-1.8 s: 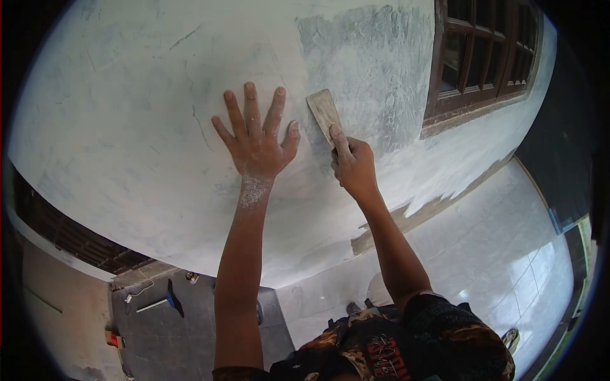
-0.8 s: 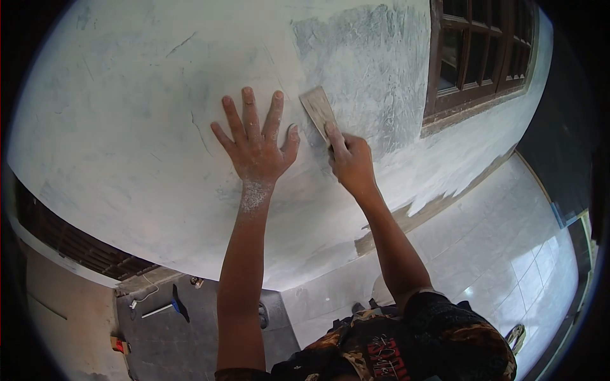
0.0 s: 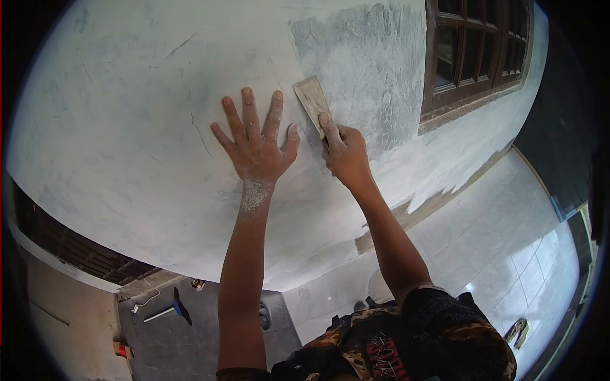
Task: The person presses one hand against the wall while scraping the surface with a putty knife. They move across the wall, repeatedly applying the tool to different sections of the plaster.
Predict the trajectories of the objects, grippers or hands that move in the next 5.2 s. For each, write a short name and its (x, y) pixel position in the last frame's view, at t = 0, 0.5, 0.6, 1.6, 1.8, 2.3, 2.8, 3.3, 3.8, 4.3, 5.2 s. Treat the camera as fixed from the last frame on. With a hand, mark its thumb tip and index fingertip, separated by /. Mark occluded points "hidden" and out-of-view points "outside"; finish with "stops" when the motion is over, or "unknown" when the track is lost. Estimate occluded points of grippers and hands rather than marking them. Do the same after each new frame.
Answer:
putty knife with black handle: (320, 115) (322, 122) (319, 125) (320, 116) (327, 136) (323, 125) (325, 138) (321, 126) (321, 126) (323, 132) (315, 117)
left hand: (289, 126)/(276, 93) (273, 104)/(267, 67) (264, 100)/(259, 60) stops
right hand: (323, 118)/(326, 149) (326, 118)/(324, 154) (321, 126)/(321, 160) (312, 117)/(326, 150) (318, 136)/(327, 166) (317, 128)/(325, 155) (318, 137)/(330, 163) (315, 127)/(324, 153) (313, 125)/(327, 153) (313, 131)/(327, 156) (307, 116)/(320, 145)

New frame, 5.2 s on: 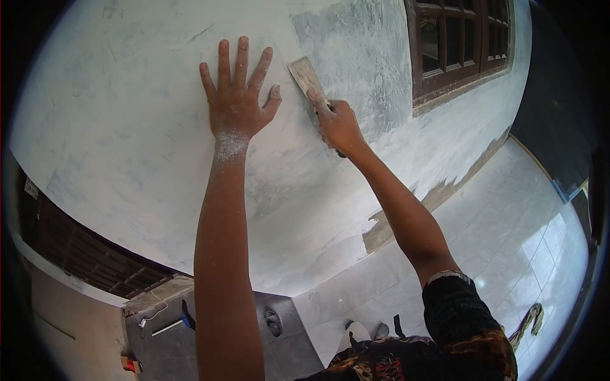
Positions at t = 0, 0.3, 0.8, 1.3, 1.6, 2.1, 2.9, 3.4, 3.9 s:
putty knife with black handle: (316, 96) (319, 99) (323, 108) (316, 99) (318, 99) (330, 111) (327, 94) (329, 98) (324, 87)
right hand: (309, 94)/(323, 123) (314, 97)/(327, 127) (317, 105)/(327, 134) (312, 98)/(324, 128) (314, 95)/(324, 129) (325, 105)/(334, 135) (322, 85)/(329, 117) (326, 91)/(333, 123) (320, 80)/(327, 110)

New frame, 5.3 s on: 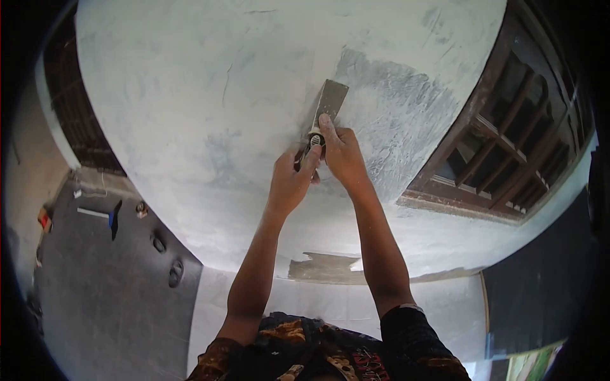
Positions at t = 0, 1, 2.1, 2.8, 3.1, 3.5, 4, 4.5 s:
putty knife with black handle: (322, 120) (326, 129) (319, 126) (321, 125) (323, 120) (324, 125) (322, 136) (321, 122)
left hand: (315, 148)/(312, 152) (328, 140)/(332, 156) (321, 136)/(325, 148) (325, 137)/(326, 153) (326, 133)/(329, 146) (326, 137)/(328, 148) (326, 147)/(327, 160) (323, 134)/(327, 145)
right hand: (321, 117)/(318, 149) (359, 90)/(353, 65) stops

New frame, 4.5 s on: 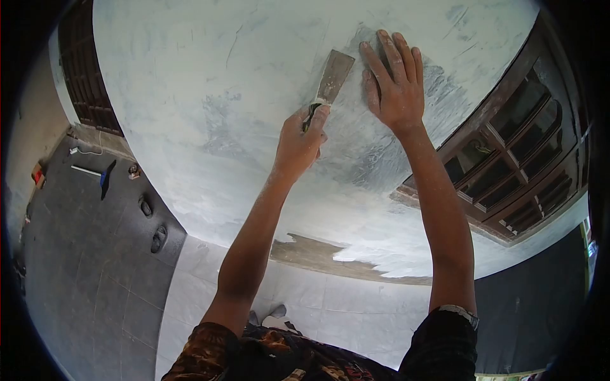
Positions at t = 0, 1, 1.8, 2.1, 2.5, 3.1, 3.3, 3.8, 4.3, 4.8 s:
putty knife with black handle: (325, 95) (322, 93) (318, 101) (319, 95) (314, 102) (317, 91) (317, 91) (317, 90) (314, 108) (320, 108)

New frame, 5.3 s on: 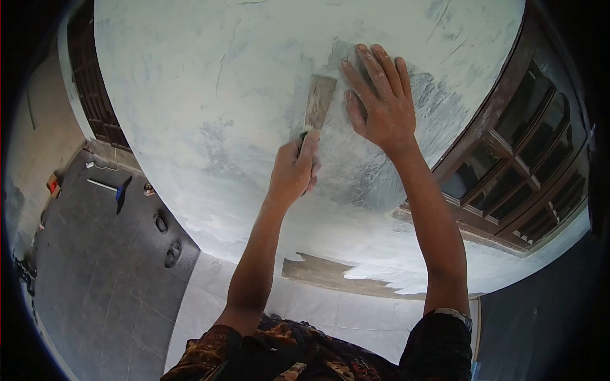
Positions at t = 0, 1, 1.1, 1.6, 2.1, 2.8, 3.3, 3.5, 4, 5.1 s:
putty knife with black handle: (314, 123) (320, 123) (320, 121) (323, 107) (320, 108) (320, 101) (318, 117) (317, 100) (316, 109) (316, 93)
left hand: (314, 133)/(315, 158) (320, 128)/(321, 153) (321, 129)/(322, 153) (325, 114)/(326, 139) (321, 117)/(324, 142) (321, 107)/(322, 137) (320, 120)/(319, 147) (316, 108)/(316, 136) (318, 114)/(320, 141) (317, 106)/(320, 135)

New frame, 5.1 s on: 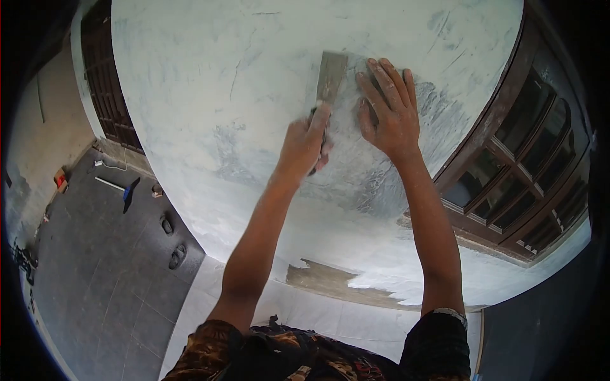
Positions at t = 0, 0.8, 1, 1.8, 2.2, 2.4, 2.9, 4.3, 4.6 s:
putty knife with black handle: (325, 100) (324, 129) (328, 115) (332, 102) (330, 104) (333, 100) (329, 117) (327, 111) (326, 96)
left hand: (326, 112)/(328, 140) (324, 133)/(325, 159) (329, 119)/(330, 146) (333, 106)/(333, 134) (334, 108)/(331, 136) (334, 104)/(334, 134) (333, 116)/(332, 143) (329, 111)/(330, 139) (328, 100)/(330, 131)

